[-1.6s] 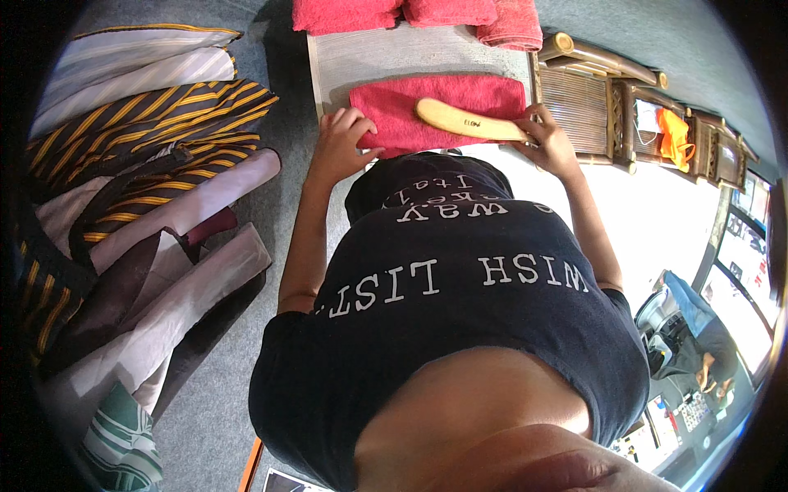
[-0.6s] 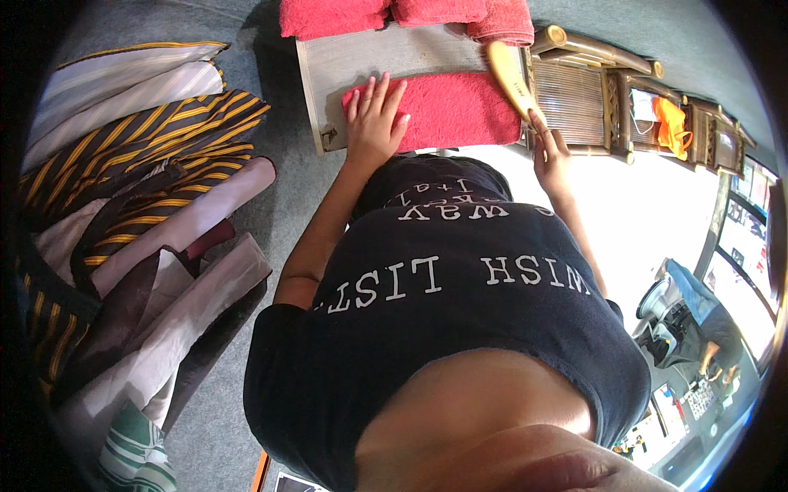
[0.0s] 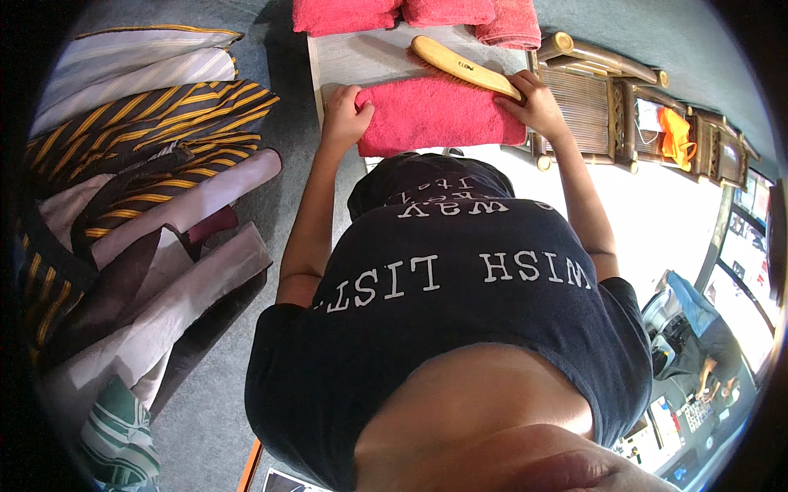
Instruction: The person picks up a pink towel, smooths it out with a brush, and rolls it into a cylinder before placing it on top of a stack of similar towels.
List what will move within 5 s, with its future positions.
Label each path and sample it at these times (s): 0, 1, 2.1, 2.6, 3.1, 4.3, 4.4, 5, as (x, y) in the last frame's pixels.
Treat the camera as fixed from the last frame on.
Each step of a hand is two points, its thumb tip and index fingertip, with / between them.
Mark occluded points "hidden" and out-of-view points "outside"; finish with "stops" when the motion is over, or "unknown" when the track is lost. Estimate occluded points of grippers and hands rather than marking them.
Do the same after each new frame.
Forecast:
pink towel: (438, 114) (434, 69) (428, 93) (438, 97) (437, 88) stops
wooden brush: (468, 69) (484, 26) (474, 101) (451, 96) (540, 91) (505, 83) (491, 82) (510, 90)
left hand: (369, 104)/(362, 92) (359, 62)/(352, 45) (378, 107)/(380, 88) (431, 97)/(422, 58) (415, 97)/(404, 63) (368, 107)/(364, 84) stops
right hand: (500, 102)/(503, 79) (519, 71)/(519, 50) (505, 136)/(509, 110) (488, 148)/(468, 119) (546, 149)/(544, 118) (520, 149)/(515, 120) (510, 148)/(502, 120) (519, 146)/(513, 118)

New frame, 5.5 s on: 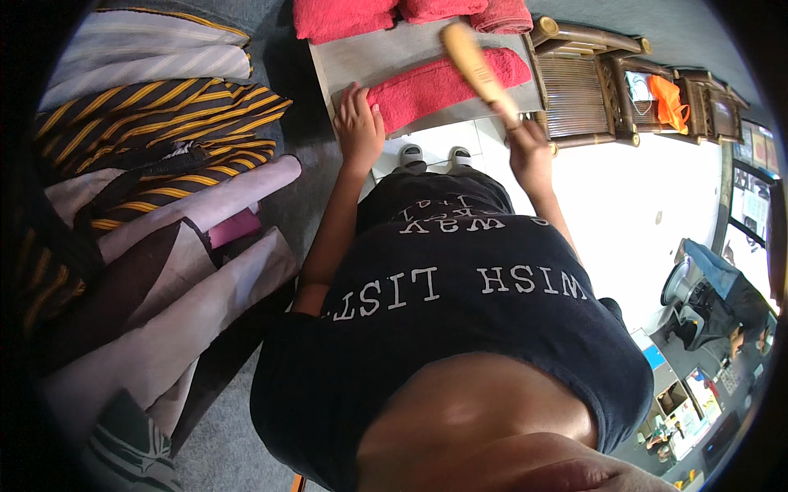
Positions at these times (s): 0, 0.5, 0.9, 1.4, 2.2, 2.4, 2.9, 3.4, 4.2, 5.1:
pink towel: (441, 86) (441, 86) (447, 80) (443, 88) (441, 95) (441, 93) (445, 62) (435, 88) (442, 88) (446, 92)
wooden brush: (480, 74) (533, 78) (422, 105) (480, 96) (460, 59) (460, 59) (472, 86) (490, 96) (522, 72) (498, 71)
left hand: (377, 107)/(366, 90) (376, 109)/(366, 91) (376, 109)/(365, 91) (386, 105)/(379, 84) (390, 122)/(380, 100) (390, 120)/(381, 99) (373, 108)/(375, 88) (415, 117)/(402, 85) (419, 120)/(404, 86) (408, 117)/(391, 89)
right hand: (512, 136)/(500, 113) (540, 129)/(537, 105) (473, 145)/(452, 122) (522, 116)/(529, 84) (508, 79)/(491, 53) (509, 80)/(499, 63) (528, 79)/(512, 60) (523, 120)/(518, 101) (543, 122)/(538, 97) (525, 120)/(515, 90)

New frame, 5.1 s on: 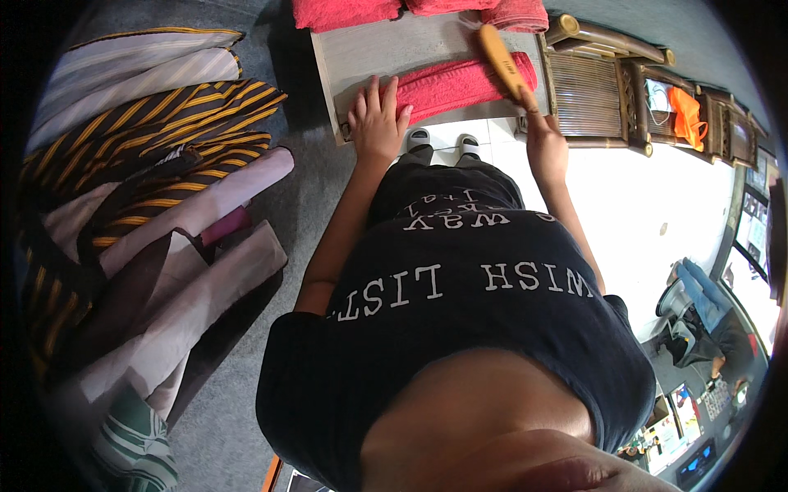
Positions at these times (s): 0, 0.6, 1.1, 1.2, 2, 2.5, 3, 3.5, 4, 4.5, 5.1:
pink towel: (451, 86) (446, 87) (442, 92) (446, 89) (450, 88) (450, 100) (433, 100) (415, 95) (458, 55) (453, 145) (431, 116)
wooden brush: (507, 69) (506, 74) (458, 80) (491, 75) (571, 67) (541, 71) (503, 56) (460, 57) (471, 56) stops
left hand: (410, 110)/(393, 80) (374, 107)/(361, 91) (370, 111)/(362, 102) (370, 112)/(362, 102) (477, 117)/(475, 74) (454, 122)/(464, 86) (421, 124)/(420, 105) (397, 101)/(406, 83) (446, 109)/(435, 81) (390, 96)/(441, 97) (407, 75)/(425, 65)
right hand: (531, 122)/(523, 91) (533, 132)/(529, 108) (502, 125)/(486, 100) (525, 126)/(514, 99) (579, 128)/(583, 105) (562, 123)/(571, 96) (543, 96)/(543, 75) (487, 74)/(481, 50) (462, 102)/(446, 68) (459, 145)/(453, 112) (448, 172)/(438, 147)

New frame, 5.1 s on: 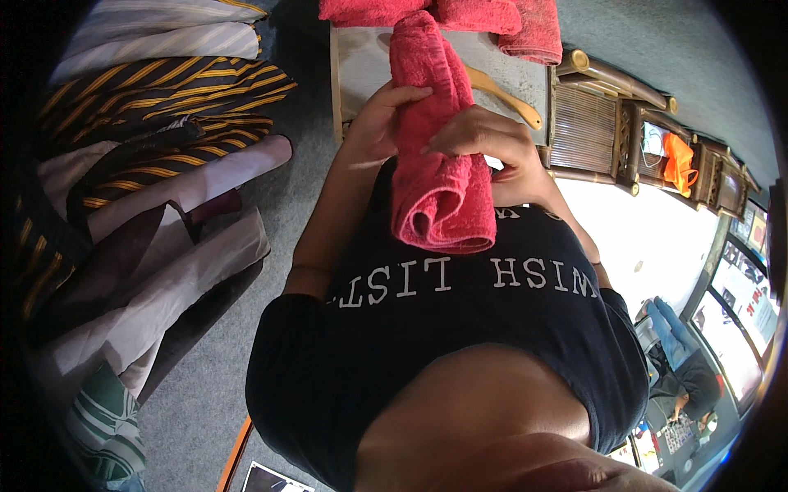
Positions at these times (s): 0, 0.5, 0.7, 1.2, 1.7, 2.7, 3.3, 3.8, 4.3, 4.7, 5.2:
pink towel: (438, 130) (440, 117) (455, 100) (448, 86) (469, 101) (479, 80) (475, 88) (474, 94) (476, 120) (483, 101) outside
left hand: (421, 87)/(440, 80) (432, 77)/(437, 60) (425, 84)/(437, 64) (447, 100)/(445, 67) (463, 136)/(451, 64) (452, 112)/(407, 39) (463, 106)/(447, 58) (459, 109)/(444, 65) (473, 124)/(462, 90) (470, 106)/(461, 60) (434, 105)/(439, 82)
right hand: (447, 188)/(442, 163) (449, 171)/(445, 134) (452, 143)/(455, 110) (452, 106)/(473, 73) (466, 142)/(484, 70) (522, 86)/(520, 58) (496, 104)/(500, 73) (496, 107)/(502, 84) (485, 150)/(495, 69) (491, 119)/(489, 75) outside

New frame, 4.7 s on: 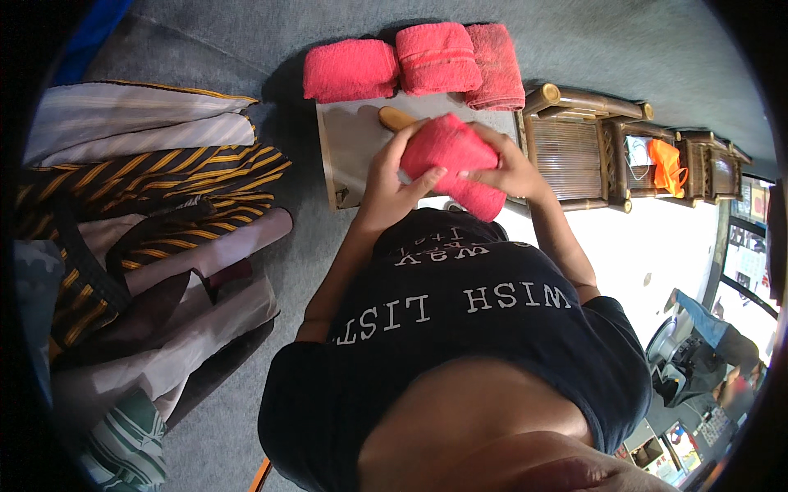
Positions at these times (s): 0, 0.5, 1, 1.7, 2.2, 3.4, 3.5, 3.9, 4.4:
pink towel: (453, 160) (501, 40) (491, 46) (497, 41) (485, 48) (496, 46) stops
left hand: (441, 168)/(428, 126) (411, 169)/(412, 149) (405, 173)/(407, 154) (392, 165)/(395, 146) (382, 161)/(384, 141) (381, 74)/(365, 51) (382, 74)/(366, 51) (383, 69)/(365, 45) (387, 130)/(364, 102)
right hand: (462, 175)/(457, 134) (513, 32)/(505, 38) (481, 40)/(507, 13) (494, 41)/(500, 14) (465, 48)/(474, 24) (406, 53)/(416, 40) (405, 54)/(415, 41) (408, 50)/(418, 35) (442, 119)/(441, 105)

